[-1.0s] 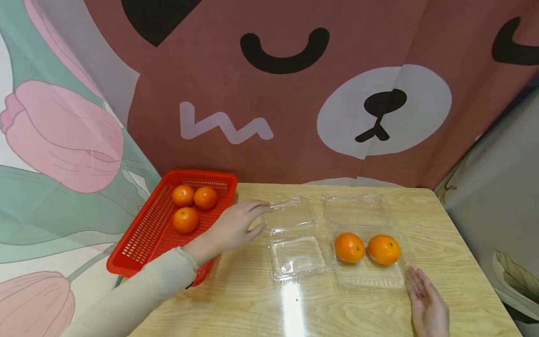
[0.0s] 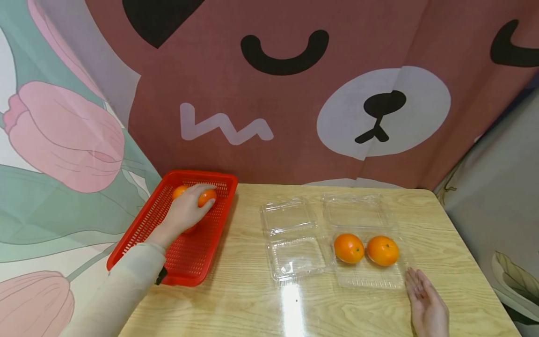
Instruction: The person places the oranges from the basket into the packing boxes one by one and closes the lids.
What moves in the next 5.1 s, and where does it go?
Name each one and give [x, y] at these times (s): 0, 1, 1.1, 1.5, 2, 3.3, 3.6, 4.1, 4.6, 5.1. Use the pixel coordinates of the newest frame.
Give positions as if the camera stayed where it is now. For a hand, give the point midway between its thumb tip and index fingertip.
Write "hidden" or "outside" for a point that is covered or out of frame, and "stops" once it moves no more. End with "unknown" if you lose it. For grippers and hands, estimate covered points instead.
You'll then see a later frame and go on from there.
orange: [186, 220] [186, 220] [186, 220] [186, 220] [187, 220] [187, 212] [186, 206] [193, 195] [214, 189] [239, 188]
left hand: [217, 195] [193, 193] [193, 194] [193, 201] [193, 206] [192, 202] [191, 198] [199, 189] [219, 186] [246, 186]

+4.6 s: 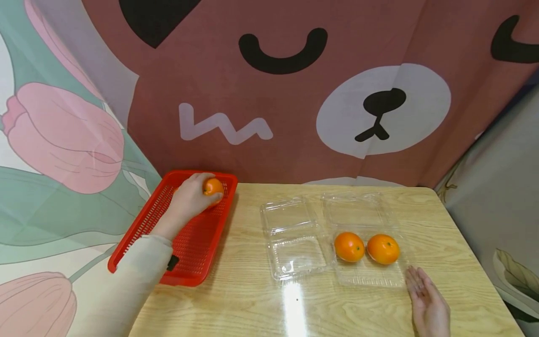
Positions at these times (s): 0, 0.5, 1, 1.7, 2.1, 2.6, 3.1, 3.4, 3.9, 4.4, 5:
orange: [212, 189] [237, 188] [266, 200] [309, 206] [327, 215] [347, 228] [364, 242] [373, 253] [378, 263] [381, 268] [382, 272]
left hand: [219, 186] [245, 186] [276, 199] [319, 205] [337, 215] [359, 229] [376, 245] [385, 255] [389, 265] [394, 271] [395, 274]

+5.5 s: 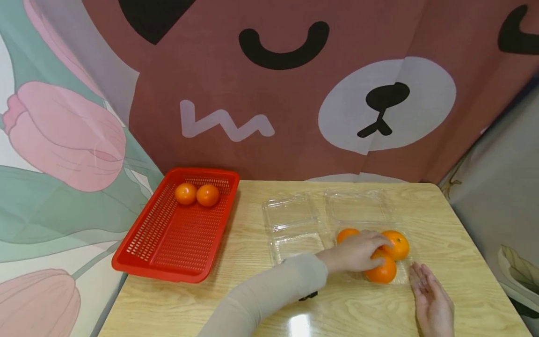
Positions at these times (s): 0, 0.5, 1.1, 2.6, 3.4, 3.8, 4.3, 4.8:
large clear plastic clamshell box: [367, 240] [367, 240] [367, 240] [373, 234] [378, 248] [380, 251] stops
left hand: [392, 254] [372, 218] [343, 202] [338, 201] [351, 226] [351, 242] [352, 253] [350, 254]

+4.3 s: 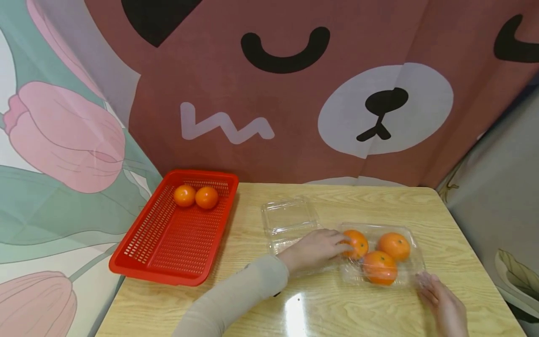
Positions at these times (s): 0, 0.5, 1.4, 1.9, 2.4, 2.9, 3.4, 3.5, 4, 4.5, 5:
left hand: [351, 256] [350, 257] [349, 288] [355, 282] [358, 285] [358, 285] [355, 284] [352, 286] [327, 298] [293, 297] [276, 291]

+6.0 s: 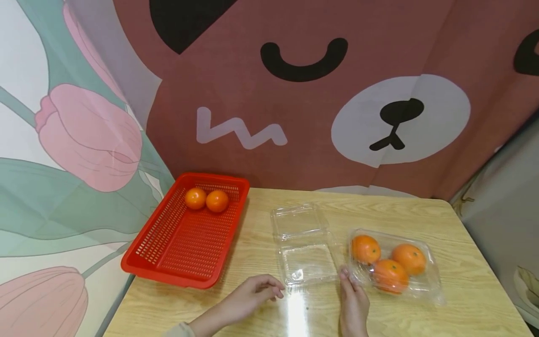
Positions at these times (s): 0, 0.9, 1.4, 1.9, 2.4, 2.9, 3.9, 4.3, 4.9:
orange: [217, 201] [217, 201] [217, 201] [217, 201] [217, 201] [219, 201] [219, 197] [220, 191] [234, 193]
left hand: [284, 290] [261, 229] [245, 198] [229, 188] [221, 189] [223, 196] [222, 193] [224, 189] [239, 191]

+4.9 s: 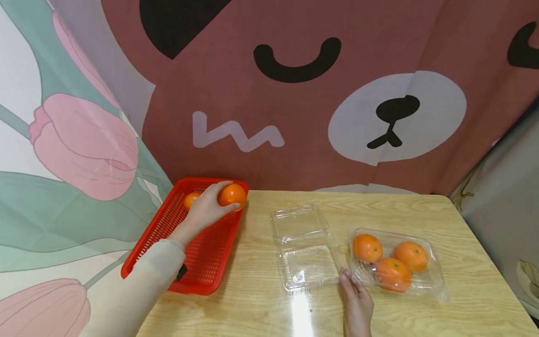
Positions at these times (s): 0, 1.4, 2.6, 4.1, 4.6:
orange: [232, 197] [306, 231] [327, 258] [326, 264] [324, 264]
left hand: [238, 194] [314, 228] [333, 258] [333, 258] [327, 248]

